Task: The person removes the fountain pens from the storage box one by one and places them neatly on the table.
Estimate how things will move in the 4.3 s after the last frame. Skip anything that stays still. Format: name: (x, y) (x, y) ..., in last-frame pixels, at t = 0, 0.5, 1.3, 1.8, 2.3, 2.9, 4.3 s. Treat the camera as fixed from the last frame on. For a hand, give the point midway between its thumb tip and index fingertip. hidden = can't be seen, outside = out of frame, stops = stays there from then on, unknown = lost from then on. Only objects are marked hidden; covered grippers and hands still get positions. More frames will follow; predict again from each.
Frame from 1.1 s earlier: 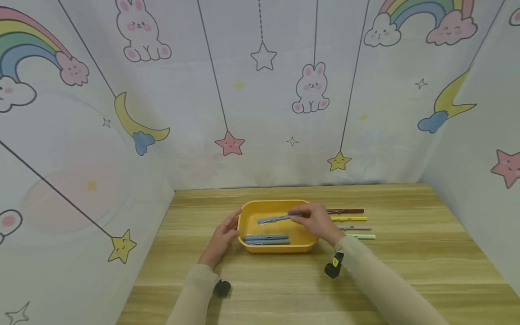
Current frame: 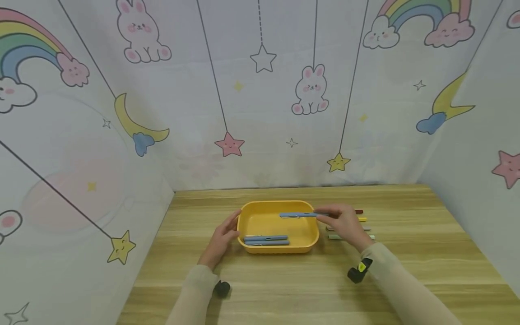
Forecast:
blue fountain pen: (300, 215) (311, 218) (331, 222) (340, 228) (347, 236) (352, 245) (353, 245)
right hand: (310, 212) (321, 215) (341, 220) (349, 226) (355, 234) (359, 242) (357, 244)

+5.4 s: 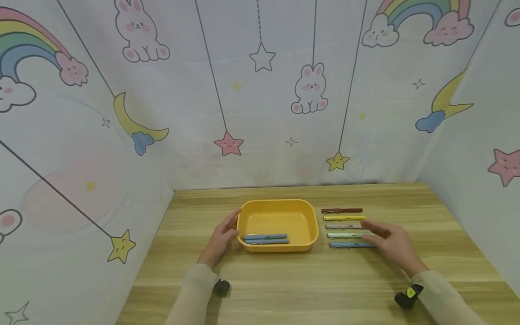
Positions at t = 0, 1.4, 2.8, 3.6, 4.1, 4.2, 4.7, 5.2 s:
blue fountain pen: (266, 237) (266, 237) (266, 237) (266, 236) (266, 235) (266, 235) (267, 231) (268, 223)
right hand: (355, 226) (297, 211) (270, 224) (269, 232) (269, 232) (269, 232) (271, 228) (272, 225)

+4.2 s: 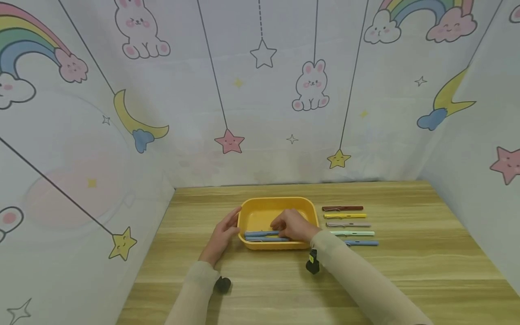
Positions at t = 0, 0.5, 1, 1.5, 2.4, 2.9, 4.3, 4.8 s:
blue fountain pen: (266, 233) (268, 229) (269, 221) (271, 220) (273, 220) (274, 217) (300, 213) (318, 217)
right hand: (270, 230) (272, 226) (273, 222) (275, 221) (278, 218) (277, 216) (306, 211) (326, 216)

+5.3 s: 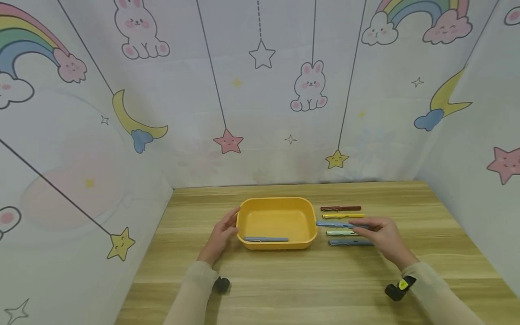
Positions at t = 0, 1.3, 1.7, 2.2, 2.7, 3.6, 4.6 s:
blue fountain pen: (339, 224) (354, 251) (354, 252) stops
right hand: (346, 224) (356, 250) (357, 252) (357, 251) (356, 251) (353, 232) (293, 213)

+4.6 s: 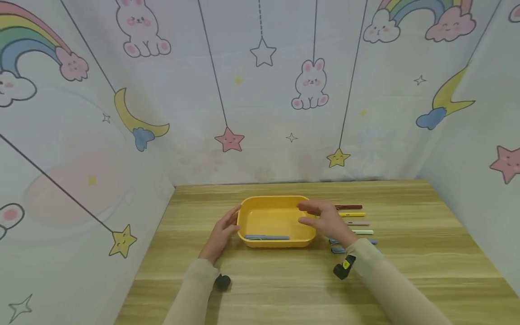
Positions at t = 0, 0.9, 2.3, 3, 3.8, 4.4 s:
blue fountain pen: (266, 237) (266, 237) (267, 237) (268, 234) (269, 221) (273, 213)
right hand: (293, 211) (268, 224) (272, 233) (272, 231) (273, 217) (281, 210)

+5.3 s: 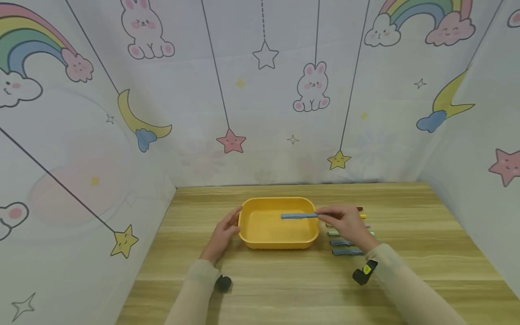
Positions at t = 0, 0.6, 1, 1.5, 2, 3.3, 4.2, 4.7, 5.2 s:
blue fountain pen: (302, 216) (322, 224) (338, 232) (350, 246) (357, 261) stops
right hand: (312, 213) (332, 223) (348, 229) (358, 242) (363, 256) (365, 260) (357, 244) (336, 230) (301, 221)

